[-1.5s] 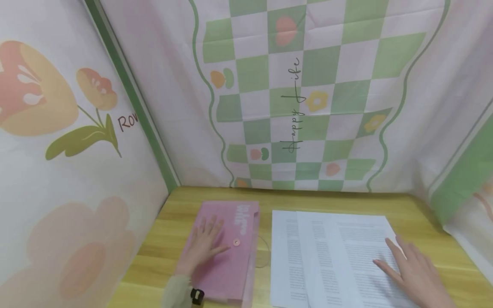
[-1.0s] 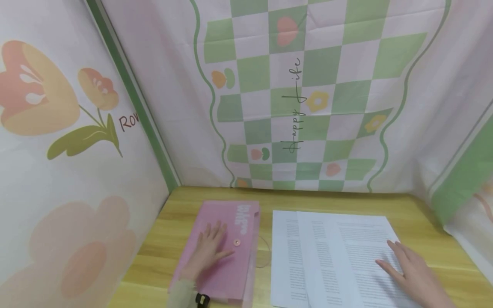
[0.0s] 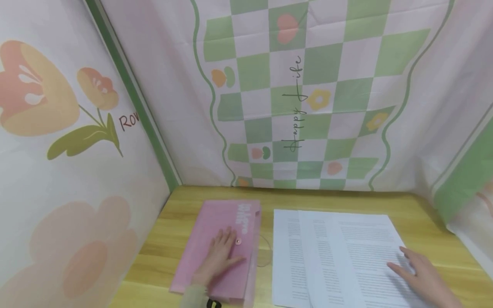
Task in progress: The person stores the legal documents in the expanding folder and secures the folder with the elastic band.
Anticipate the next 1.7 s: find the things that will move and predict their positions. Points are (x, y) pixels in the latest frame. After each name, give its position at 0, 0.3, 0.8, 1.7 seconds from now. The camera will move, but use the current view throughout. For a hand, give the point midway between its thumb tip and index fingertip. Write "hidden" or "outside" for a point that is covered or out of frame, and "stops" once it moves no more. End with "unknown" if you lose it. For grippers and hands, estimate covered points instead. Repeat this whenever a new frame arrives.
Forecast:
left hand: (250, 243) (252, 245) (255, 246) (261, 247)
right hand: (406, 256) (411, 258) (417, 262) (420, 273)

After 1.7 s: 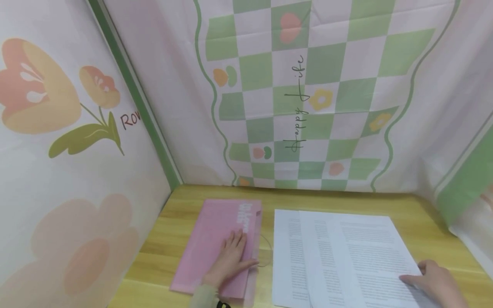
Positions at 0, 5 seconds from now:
left hand: (262, 247) (252, 232)

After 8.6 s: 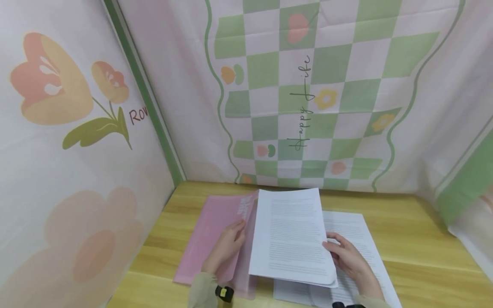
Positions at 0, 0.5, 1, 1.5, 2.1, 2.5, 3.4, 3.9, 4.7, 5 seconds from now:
set of printed white documents: (291, 236) (289, 238) (281, 239) (276, 239) (274, 241) (273, 242) (272, 239) (266, 241) (260, 241) (255, 242)
right hand: (333, 238) (331, 239) (323, 239) (316, 239) (314, 241) (313, 242) (311, 238) (305, 240) (298, 239) (294, 240)

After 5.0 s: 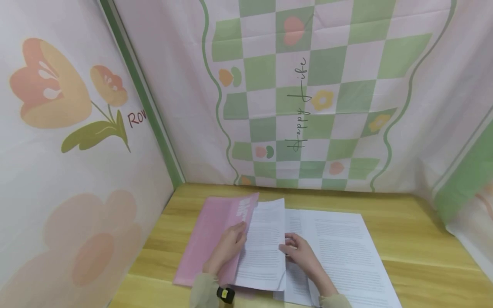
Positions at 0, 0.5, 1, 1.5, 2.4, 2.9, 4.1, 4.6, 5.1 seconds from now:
set of printed white documents: (254, 243) (253, 245) (251, 244) (251, 243) (249, 243) (249, 243) (247, 245) (246, 246) (245, 248)
right hand: (292, 240) (293, 244) (289, 242) (288, 239) (282, 239) (276, 237) (269, 237) (264, 236) (259, 236)

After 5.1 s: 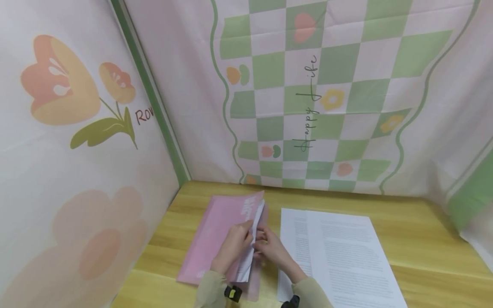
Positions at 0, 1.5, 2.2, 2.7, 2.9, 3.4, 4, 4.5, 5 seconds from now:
set of printed white documents: (250, 248) (242, 266) (246, 263) stops
right hand: (264, 237) (260, 238) (273, 238) (295, 236) (302, 235) (323, 239) (348, 242) (367, 246) (381, 250)

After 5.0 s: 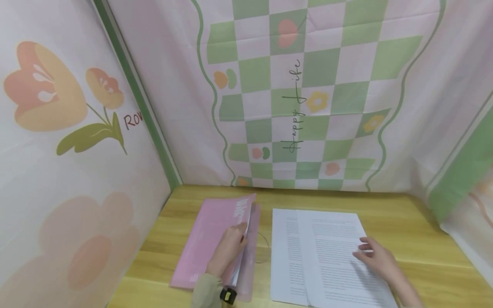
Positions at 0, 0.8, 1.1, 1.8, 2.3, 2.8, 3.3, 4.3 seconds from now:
right hand: (368, 245) (376, 259) (375, 261) (376, 262) (375, 261) (376, 257) (378, 257) (387, 255)

